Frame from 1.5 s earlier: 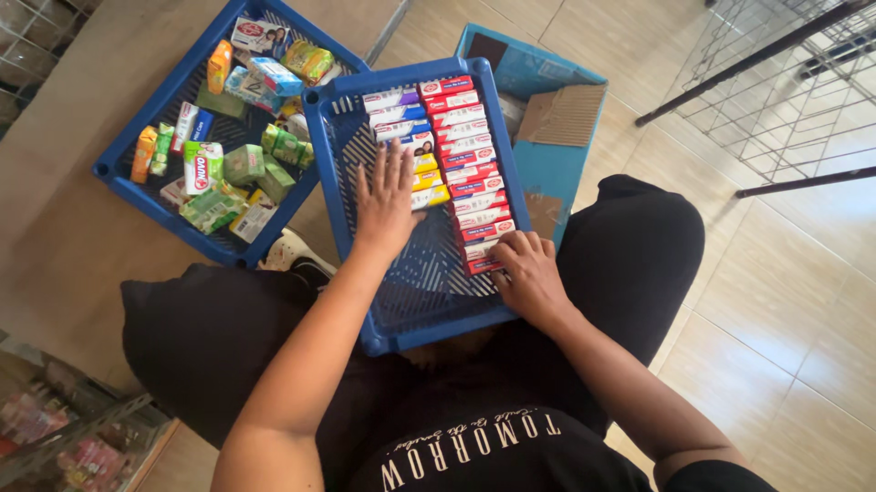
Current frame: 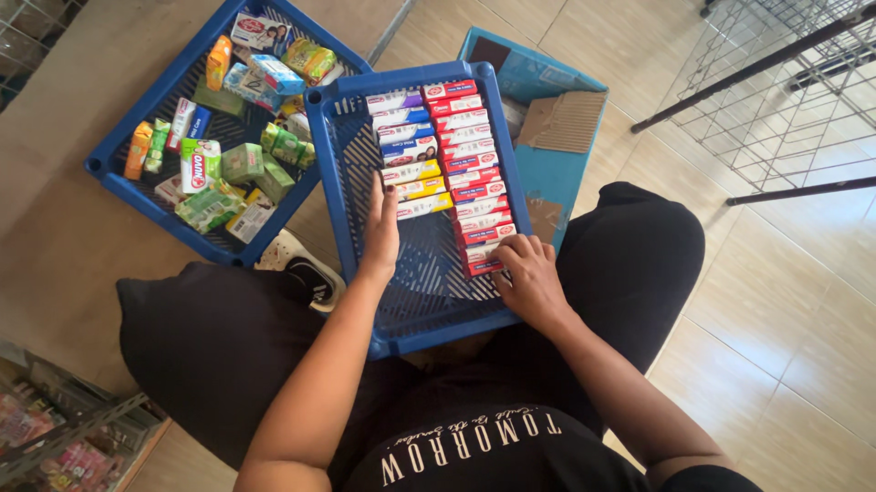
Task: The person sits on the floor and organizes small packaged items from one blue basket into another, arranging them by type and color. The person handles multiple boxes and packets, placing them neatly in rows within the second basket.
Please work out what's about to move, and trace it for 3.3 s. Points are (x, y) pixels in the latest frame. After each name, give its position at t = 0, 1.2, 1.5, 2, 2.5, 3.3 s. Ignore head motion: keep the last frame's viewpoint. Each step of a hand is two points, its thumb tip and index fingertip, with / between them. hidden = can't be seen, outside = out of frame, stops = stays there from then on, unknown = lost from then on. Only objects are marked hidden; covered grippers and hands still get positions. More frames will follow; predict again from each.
left hand: (392, 189)/(376, 171) (452, 234)/(408, 178) (482, 295)/(472, 227) (475, 280)/(473, 230) (479, 281)/(472, 226) (480, 286)/(476, 226)

